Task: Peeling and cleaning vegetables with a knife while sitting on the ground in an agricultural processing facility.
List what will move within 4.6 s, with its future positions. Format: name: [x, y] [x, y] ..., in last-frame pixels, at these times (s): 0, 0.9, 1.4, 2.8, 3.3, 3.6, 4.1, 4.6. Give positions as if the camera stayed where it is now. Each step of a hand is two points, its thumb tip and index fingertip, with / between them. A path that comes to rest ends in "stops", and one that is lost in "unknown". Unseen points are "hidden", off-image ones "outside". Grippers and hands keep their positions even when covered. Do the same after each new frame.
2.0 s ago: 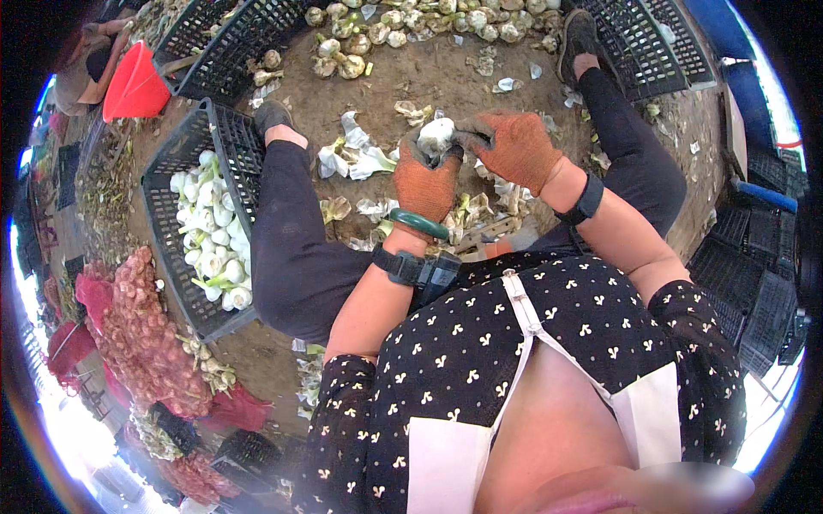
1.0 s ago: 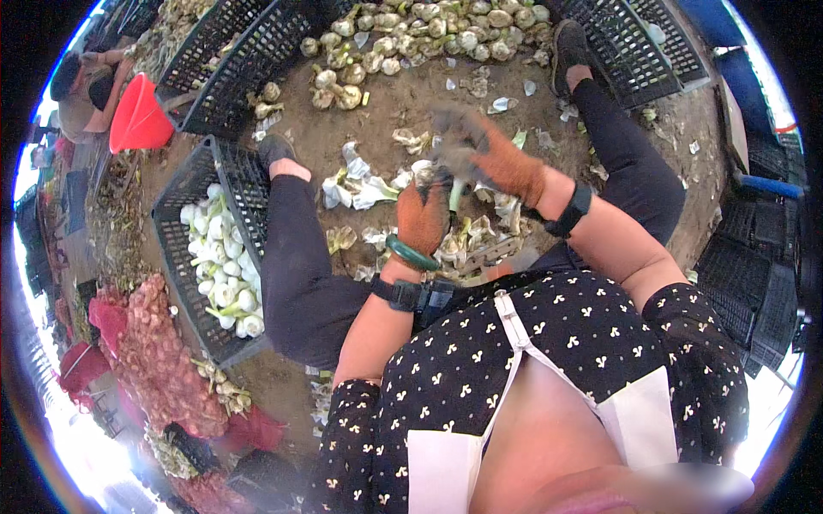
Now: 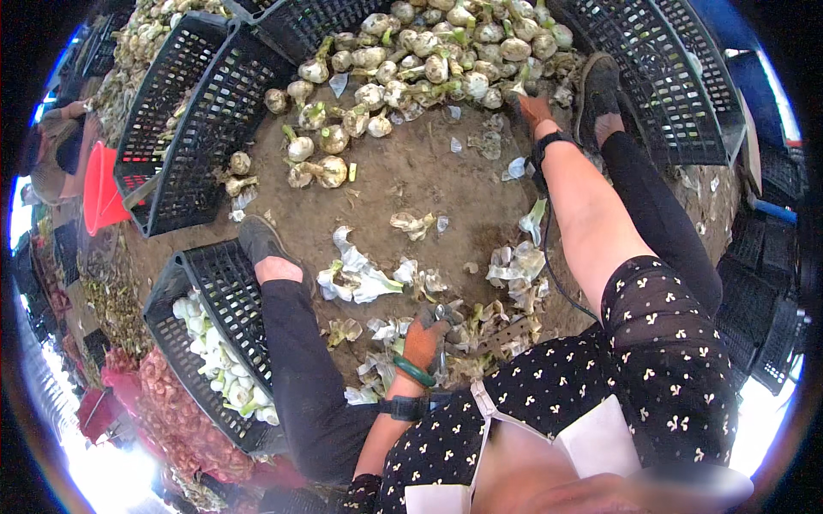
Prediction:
small metal knife: [441, 353] hidden hidden [439, 305] [441, 355] [457, 363] [456, 368] [451, 355]
garlic bulb with stalk: [517, 99] [460, 309] [475, 318] [480, 316] [427, 294] [429, 296] [424, 307] [497, 197]
left hand: [445, 322]/[449, 308] [443, 319]/[443, 303] [444, 338]/[441, 319] [442, 316]/[418, 295] [439, 321]/[438, 292] [428, 321]/[436, 291] [414, 331]/[433, 292] [436, 307]/[439, 283]
right hand: [515, 100]/[524, 95] [477, 324]/[451, 301] [482, 340]/[460, 290] [480, 311]/[465, 292] [489, 260]/[482, 207] [497, 239]/[494, 197] [470, 253]/[460, 214] [511, 180]/[483, 177]

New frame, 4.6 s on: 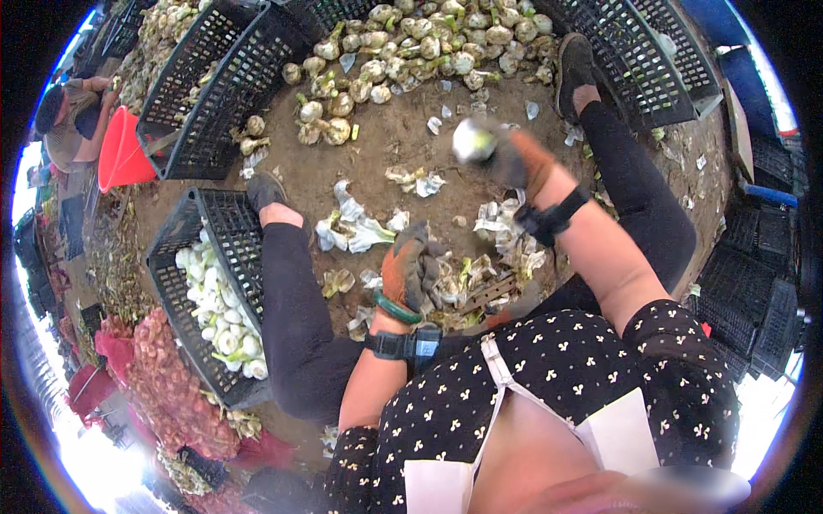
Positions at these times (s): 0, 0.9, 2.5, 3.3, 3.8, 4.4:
small metal knife: [434, 290] [430, 280] hidden [415, 210] [327, 294] [410, 284]
garlic bulb with stalk: hidden [460, 109] [470, 231] [447, 226] [216, 313] hidden
left hand: [420, 239]/[424, 223] [435, 249]/[435, 235] [384, 229]/[387, 223] [431, 233]/[409, 209] [314, 261]/[299, 249] [393, 255]/[397, 241]
right hand: [484, 123]/[462, 126] [464, 111]/[456, 101] [469, 193]/[451, 218] [447, 237]/[439, 227] [481, 190]/[483, 169] [481, 74]/[485, 71]

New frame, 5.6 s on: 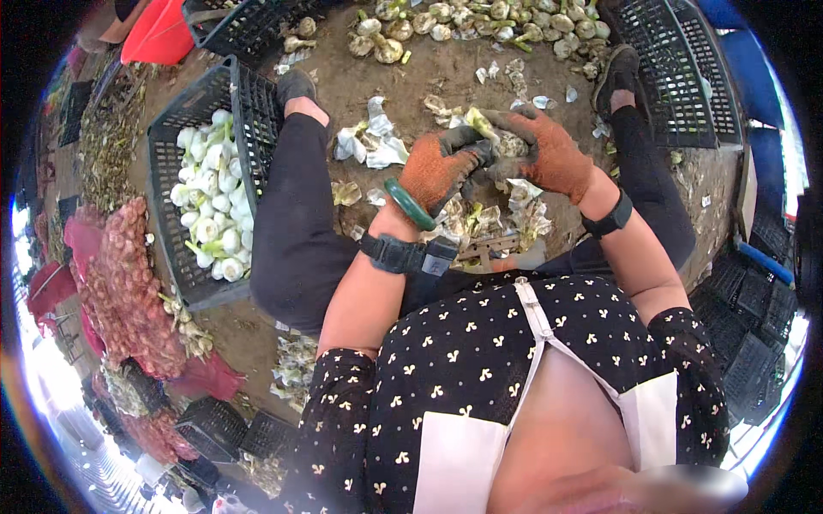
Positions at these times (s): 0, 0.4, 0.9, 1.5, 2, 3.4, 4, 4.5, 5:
small metal knife: hidden hidden hidden [414, 190] [467, 156] [459, 193] hidden hidden hidden
garlic bulb with stalk: [505, 144] [503, 166] [471, 125] [525, 161] [487, 156] hidden hidden hidden hidden
garlic bulb with stalk: [388, 50] [388, 50] [388, 50] [388, 50] [388, 50] [406, 50] [484, 84] [492, 147] [509, 136]
left hand: [478, 153]/[485, 141] [479, 163]/[482, 143] [456, 146]/[455, 140] [418, 132]/[421, 128] [459, 160]/[456, 138] [438, 172]/[439, 170] [434, 143]/[438, 129] [467, 150]/[472, 143] [465, 146]/[476, 143]
right hand: [508, 165]/[494, 115] [500, 178]/[481, 128] [510, 111]/[469, 130] [522, 105]/[496, 141] [496, 159]/[482, 150] [413, 57]/[407, 49] [490, 103]/[498, 81] [493, 166]/[485, 123] [516, 153]/[512, 107]

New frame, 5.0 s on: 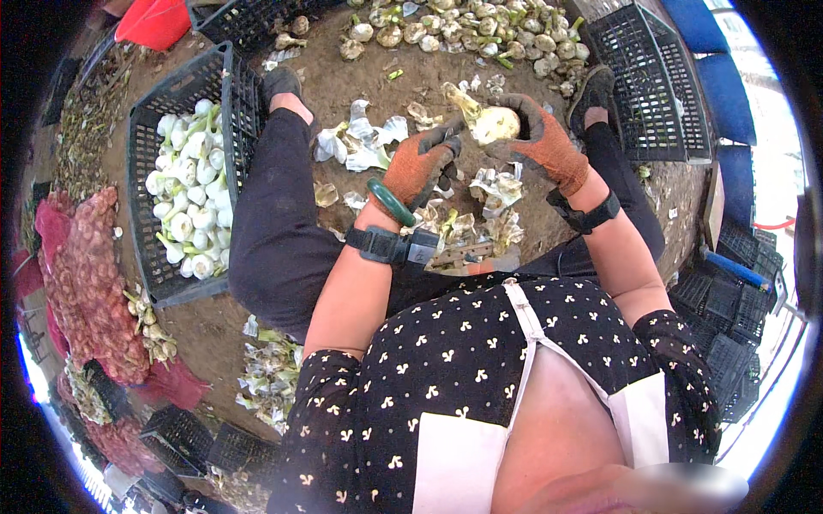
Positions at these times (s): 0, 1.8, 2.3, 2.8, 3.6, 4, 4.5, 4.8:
small metal knife: hidden hidden hidden [463, 149] [447, 191] [445, 178] [450, 209] [452, 221]
garlic bulb with stalk: [496, 125] [465, 101] [493, 131] [488, 173] [445, 116] [420, 113] [649, 46] [671, 63]
left hand: [451, 140]/[460, 139] [437, 118]/[433, 100] [388, 105]/[369, 108] [460, 149]/[451, 128] [447, 143]/[456, 124] [439, 130]/[441, 113] [458, 166]/[461, 161] [454, 191]/[458, 187]
right hand: [500, 146]/[497, 104] [492, 91]/[468, 120] [515, 85]/[482, 105] [483, 150]/[468, 150] [496, 102]/[490, 85] [504, 139]/[495, 98] [657, 35]/[625, 13] [534, 33]/[541, 41]

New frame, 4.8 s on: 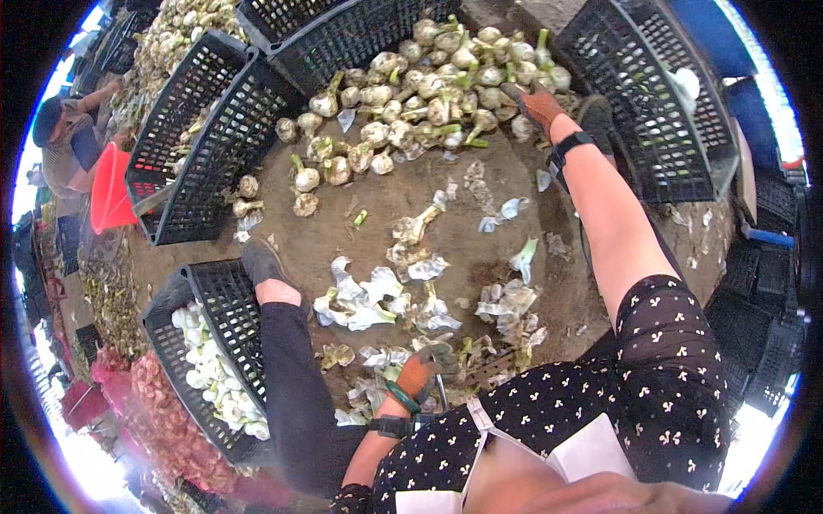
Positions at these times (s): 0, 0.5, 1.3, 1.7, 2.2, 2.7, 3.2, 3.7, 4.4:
small metal knife: [441, 389] [424, 359] hidden hidden hidden [409, 327] hidden hidden hidden
garlic bulb with stalk: hidden [470, 197] [457, 334] [446, 331] [442, 335] [439, 376] [393, 325] [686, 90] hidden
left hand: [441, 361]/[448, 347] [424, 335]/[422, 315] [419, 347]/[419, 330] [410, 345]/[402, 331] [409, 346]/[395, 327] [413, 339]/[392, 316] [416, 349]/[404, 310] [406, 329]/[410, 316] [405, 343]/[407, 331]
right hand: [511, 91]/[522, 93] [469, 221]/[460, 193] [455, 368]/[438, 321] [462, 327]/[422, 338] [450, 324]/[427, 321] [441, 389]/[432, 365] [472, 342]/[448, 286] [690, 120]/[635, 79] [546, 73]/[523, 70]

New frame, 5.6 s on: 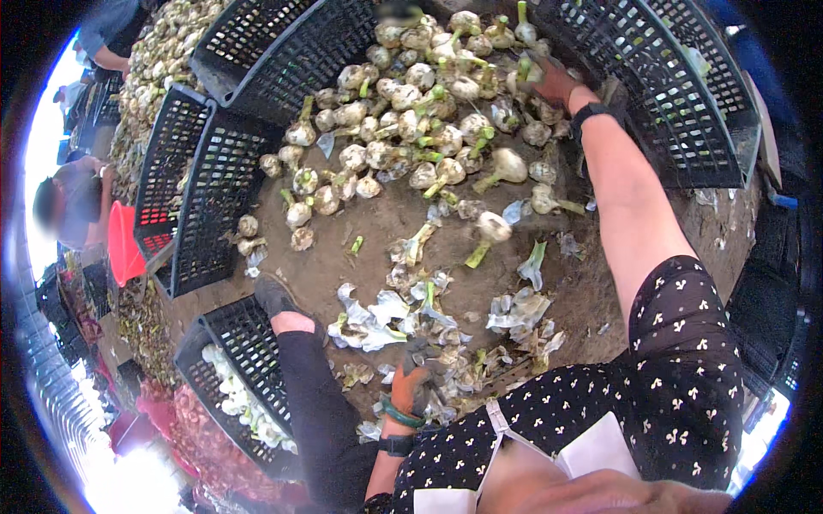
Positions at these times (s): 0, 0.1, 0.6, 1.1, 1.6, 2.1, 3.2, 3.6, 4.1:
small metal knife: hidden hidden [428, 368] [411, 354] [451, 402] hidden hidden hidden hidden
garlic bulb with stalk: hidden hidden hidden [474, 136] [634, 419] [535, 404] [417, 342] [471, 302] [445, 321]
left hand: [423, 368]/[423, 349] [413, 377]/[415, 361] [416, 358]/[424, 352] [404, 345]/[406, 331] [458, 393]/[466, 359] [469, 393]/[466, 364] [414, 380]/[395, 371] [419, 324]/[403, 311] [418, 333]/[393, 306]
right hand: [518, 82]/[525, 53] [492, 111]/[495, 83] [499, 136]/[495, 103] [469, 147]/[483, 104] [607, 439]/[660, 393] [520, 434]/[553, 443] [469, 336]/[428, 314] [490, 292]/[470, 278] [466, 320]/[435, 299]

